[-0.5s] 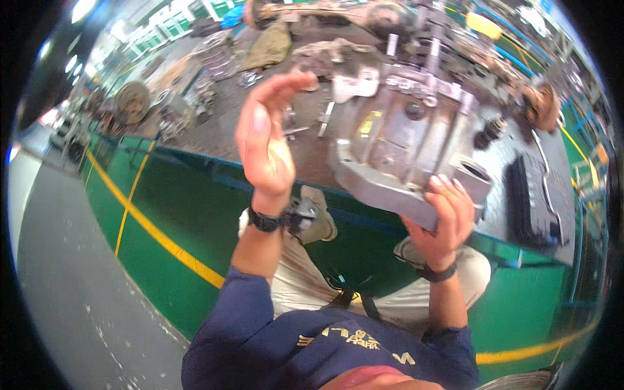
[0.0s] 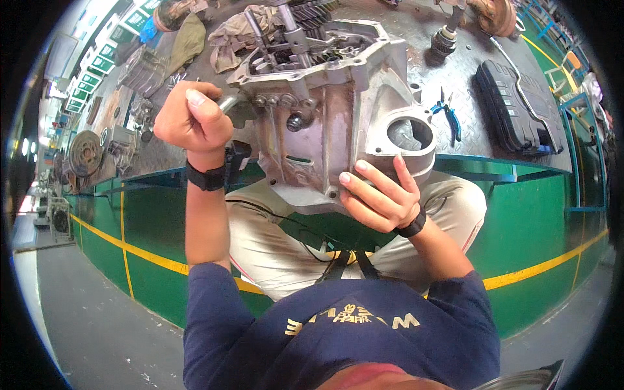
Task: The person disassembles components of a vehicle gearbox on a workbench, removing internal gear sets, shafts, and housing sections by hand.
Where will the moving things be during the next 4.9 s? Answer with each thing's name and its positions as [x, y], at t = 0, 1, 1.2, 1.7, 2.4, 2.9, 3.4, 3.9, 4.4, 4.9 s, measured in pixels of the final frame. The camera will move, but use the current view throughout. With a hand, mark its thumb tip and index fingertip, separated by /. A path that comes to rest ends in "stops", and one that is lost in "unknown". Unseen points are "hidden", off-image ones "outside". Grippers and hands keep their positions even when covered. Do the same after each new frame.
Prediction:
open metal gearbox housing with gears: [327, 117] [330, 110] [323, 112] [310, 91] [305, 87] [325, 62] [319, 58] [325, 57] [336, 70] [338, 78]
left hand: [199, 86]/[215, 89] [212, 117]/[230, 109] [213, 116]/[229, 107] [204, 34]/[228, 42] [199, 50]/[221, 50] [238, 31]/[249, 37] [227, 40]/[236, 36] [225, 62]/[240, 53] [291, 93]/[274, 74] [312, 115]/[289, 90]
right hand: [352, 191]/[352, 197] [359, 142]/[380, 63] [360, 140]/[380, 66] [343, 106]/[381, 54] [305, 102]/[346, 52] [355, 56]/[365, 9] [376, 84]/[390, 61] [398, 93]/[388, 69] [430, 82]/[420, 60] [435, 88]/[424, 62]

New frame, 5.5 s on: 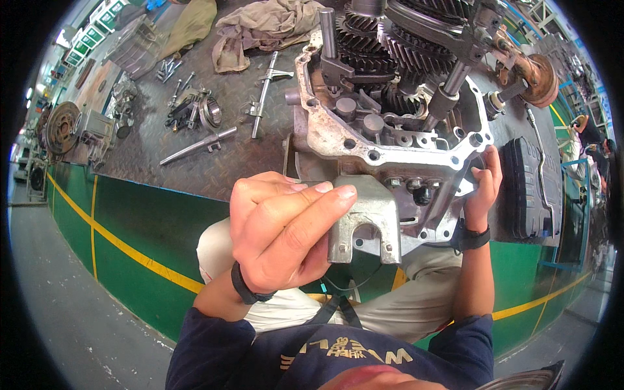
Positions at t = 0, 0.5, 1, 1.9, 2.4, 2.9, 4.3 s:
open metal gearbox housing with gears: [390, 141] [388, 137] [375, 174] [378, 173] [368, 147] [373, 146] [377, 156]
left hand: [328, 220]/[344, 192] [232, 188]/[300, 186] [205, 223]/[266, 232] [217, 232]/[272, 238] [231, 239]/[251, 231] [244, 259]/[261, 227] [370, 284]/[360, 257]
right hand: [477, 170]/[477, 139] [472, 164]/[466, 139] [458, 196]/[461, 166] [459, 201]/[464, 174] [440, 140]/[430, 115] [436, 147]/[440, 124] [439, 184]/[457, 150]

